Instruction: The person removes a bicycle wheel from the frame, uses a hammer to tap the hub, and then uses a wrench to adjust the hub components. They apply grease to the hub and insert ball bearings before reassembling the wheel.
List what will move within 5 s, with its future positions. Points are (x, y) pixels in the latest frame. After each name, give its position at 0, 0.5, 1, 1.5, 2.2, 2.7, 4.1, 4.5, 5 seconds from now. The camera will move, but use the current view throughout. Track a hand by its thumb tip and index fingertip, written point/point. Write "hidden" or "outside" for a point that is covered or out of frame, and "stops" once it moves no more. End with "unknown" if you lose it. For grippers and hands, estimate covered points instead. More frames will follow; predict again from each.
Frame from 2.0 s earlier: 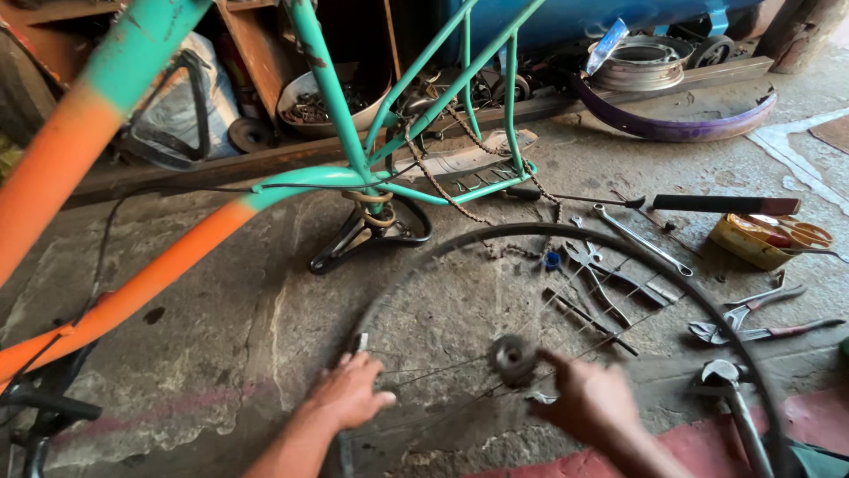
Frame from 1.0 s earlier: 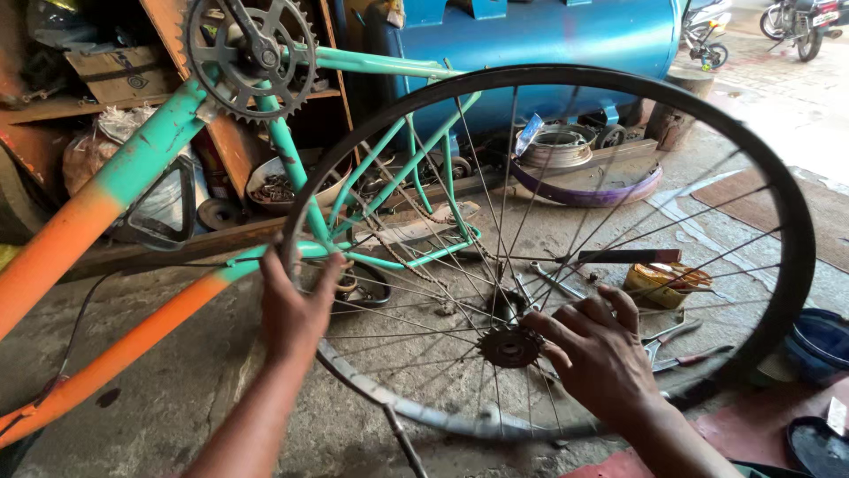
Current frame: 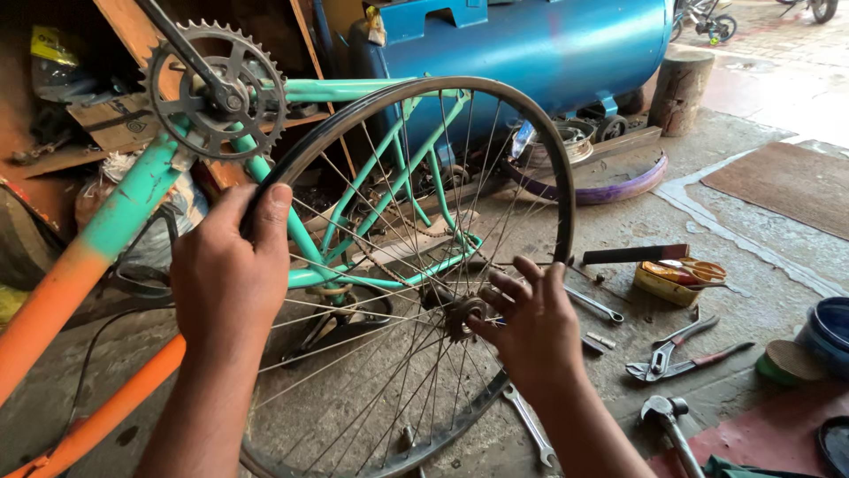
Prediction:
spoked bicycle wheel without tire: (427, 281) (435, 285) (436, 288) (445, 294) (474, 296) (434, 336) (510, 406) (502, 403) (502, 403)
steel claw hammer: (675, 433) (675, 433) (675, 433) (675, 433) (675, 433) (675, 433) (675, 433) (675, 433) (691, 420)
short steel chisel: (414, 450) (414, 450) (414, 450) (414, 450) (414, 450) (641, 410) (586, 354) (462, 346) (463, 346)
left hand: (283, 188)/(271, 207) (295, 187)/(278, 204) (290, 203)/(272, 222) (317, 220)/(297, 184) (402, 222)/(380, 161) (384, 267)/(362, 219) outside (509, 400)/(503, 354) (502, 365)/(500, 361)
right hand: (559, 268)/(510, 262) (565, 266)/(521, 257) (574, 294)/(534, 284) (462, 439)/(459, 443) (445, 476)/(441, 456) (629, 392)/(616, 397) (620, 377)/(633, 380) (513, 373)/(520, 359) (709, 449)/(727, 445)

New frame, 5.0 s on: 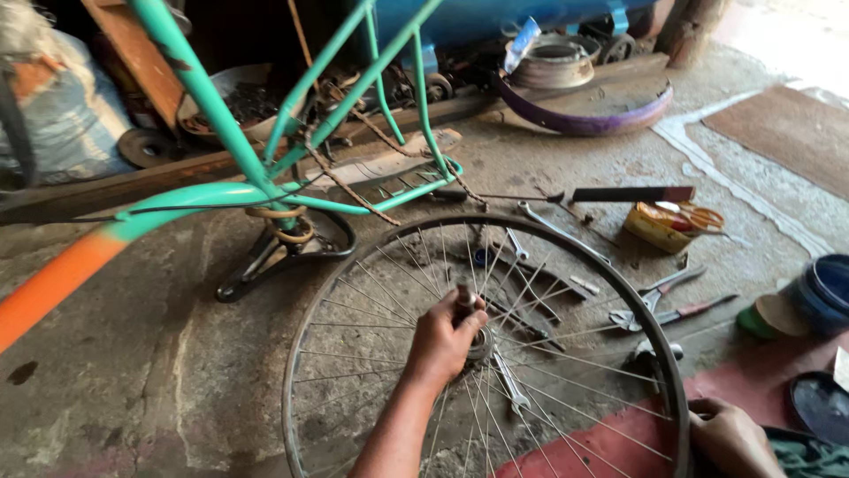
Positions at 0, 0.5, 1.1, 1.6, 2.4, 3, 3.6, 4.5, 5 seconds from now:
steel claw hammer: (661, 368) (764, 373) (603, 205) (553, 247) (513, 285) (525, 241) (553, 276) (535, 278) (580, 237)
short steel chisel: (464, 305) (473, 313) (452, 298) (474, 307) (480, 311) (476, 314) (479, 305) (483, 307) (470, 306)
left hand: (481, 310)/(478, 306) (483, 325)/(478, 317) (469, 311)/(465, 308) (485, 325)/(479, 322) (487, 327)/(481, 326) (484, 324)/(480, 324) (487, 315)/(481, 316) (489, 324)/(479, 319) (478, 316)/(474, 318)
right hand: (673, 395)/(689, 391) (755, 410)/(767, 417) (607, 248)/(619, 248) (556, 275)/(560, 266) (516, 309)/(498, 266) (547, 277)/(534, 246) (559, 309)/(541, 265) (558, 309)/(529, 269) (582, 268)/(577, 217)

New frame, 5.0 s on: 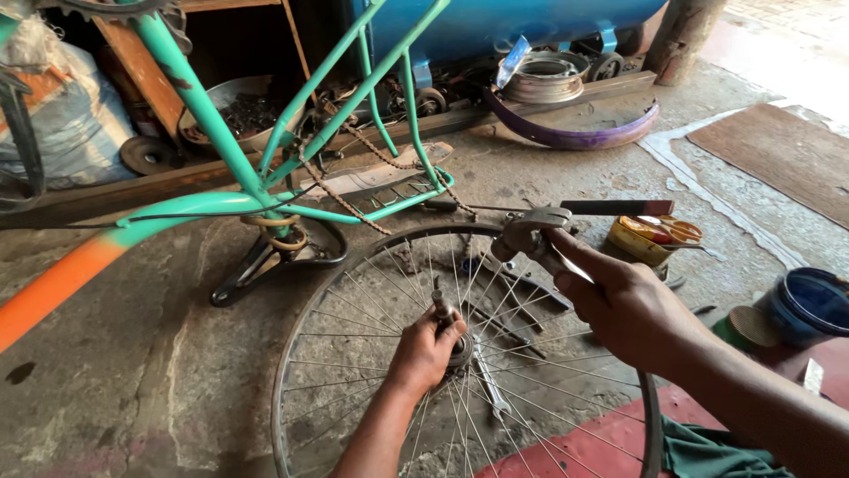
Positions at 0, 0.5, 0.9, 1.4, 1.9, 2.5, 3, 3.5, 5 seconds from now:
steel claw hammer: (547, 250) (527, 259) (516, 260) (494, 284) (496, 281) (529, 240) (514, 241) (496, 258) (524, 253)
short steel chisel: (442, 312) (458, 316) (455, 317) (457, 318) (457, 322) (440, 310) stops
right hand: (553, 278)/(552, 230) (532, 288)/(523, 235) (518, 290)/(505, 234) (501, 308)/(478, 265) (509, 301)/(486, 262) (538, 268)/(530, 214) (516, 268)/(511, 214) (507, 287)/(493, 230) (530, 287)/(523, 235)

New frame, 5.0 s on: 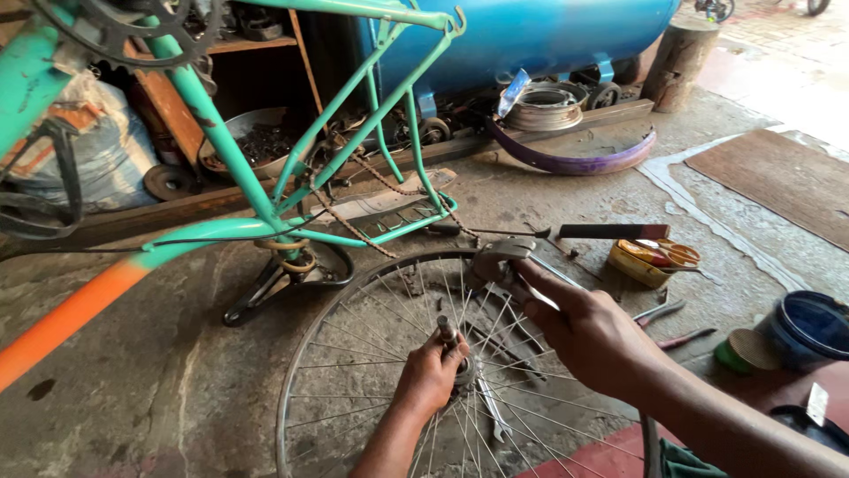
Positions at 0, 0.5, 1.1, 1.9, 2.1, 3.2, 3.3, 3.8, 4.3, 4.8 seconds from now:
steel claw hammer: (517, 276) (512, 280) (520, 220) (681, 381) (688, 372) (515, 288) (500, 296) (471, 312) (503, 247) (545, 264)
short steel chisel: (447, 333) (452, 332) (464, 338) (252, 404) (268, 385) (449, 341) (451, 339) (445, 341) (444, 343) (407, 327)
left hand: (464, 344)/(458, 345) (469, 343)/(463, 343) (473, 349)/(467, 349) (261, 415)/(250, 426) (288, 404)/(272, 408) (460, 354)/(457, 337) (460, 353)/(458, 338) (455, 353)/(449, 346) (456, 353)/(450, 346) (431, 336)/(429, 338)
right hand: (523, 308)/(517, 260) (518, 314)/(510, 263) (531, 274)/(520, 234) (666, 401)/(672, 412) (678, 386)/(694, 388) (520, 318)/(512, 270) (506, 324)/(490, 273) (486, 336)/(462, 295) (486, 302)/(469, 270) (555, 296)/(559, 279)

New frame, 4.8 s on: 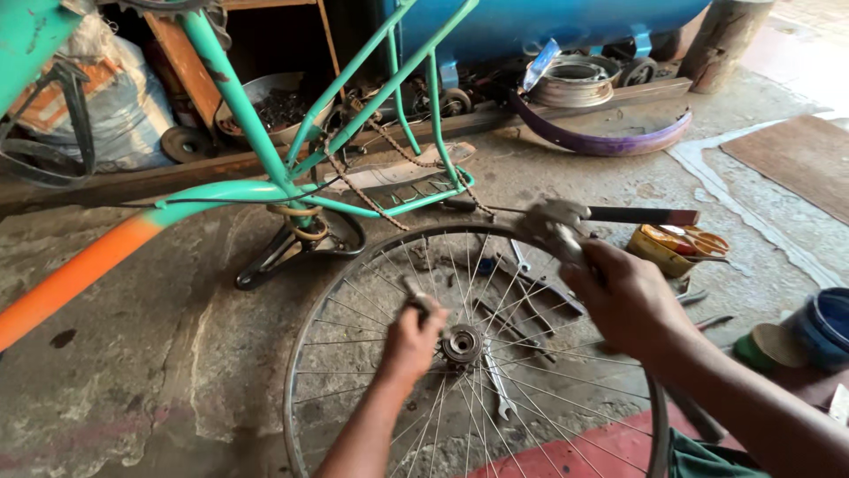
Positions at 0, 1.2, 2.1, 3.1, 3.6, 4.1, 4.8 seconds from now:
spoked bicycle wheel without tire: (467, 355) (491, 374) hidden hidden hidden hidden hidden
steel claw hammer: (565, 242) (720, 402) hidden hidden hidden hidden hidden
short steel chisel: (417, 300) (309, 384) hidden hidden hidden hidden hidden
left hand: (441, 311)/(438, 313) (271, 432)/(268, 454) unknown
right hand: (572, 276)/(578, 259) (632, 301)/(650, 327) unknown

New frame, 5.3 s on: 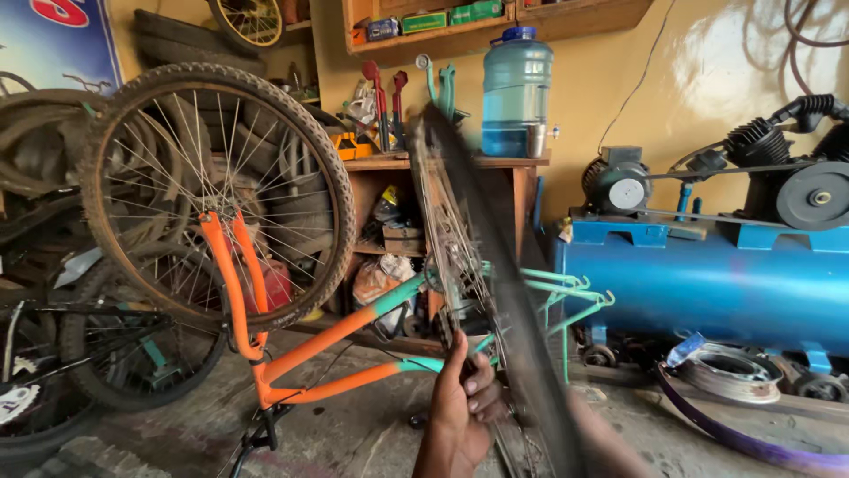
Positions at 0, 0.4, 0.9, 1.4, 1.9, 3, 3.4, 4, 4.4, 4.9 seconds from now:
spoked bicycle wheel without tire: (484, 305) (462, 376) (530, 340) (497, 344) (485, 331) (443, 306) (432, 295) (433, 293) (478, 308) (635, 400)
left hand: (459, 333)/(475, 364) (408, 373)/(440, 410) (473, 375)/(440, 318) (498, 385)/(467, 362) (491, 382)/(460, 356) (491, 380)/(457, 366) (484, 371)/(454, 358) (485, 375)/(457, 352) (544, 381)/(503, 368) (652, 460)/(616, 443)
right hand: (535, 368)/(514, 373) (493, 388)/(525, 341) (526, 380)/(560, 317) (509, 391)/(527, 293) (521, 380)/(505, 359) (578, 357)/(581, 370) (534, 423)/(538, 401) (542, 435)/(541, 410) (714, 425)/(726, 414) outside

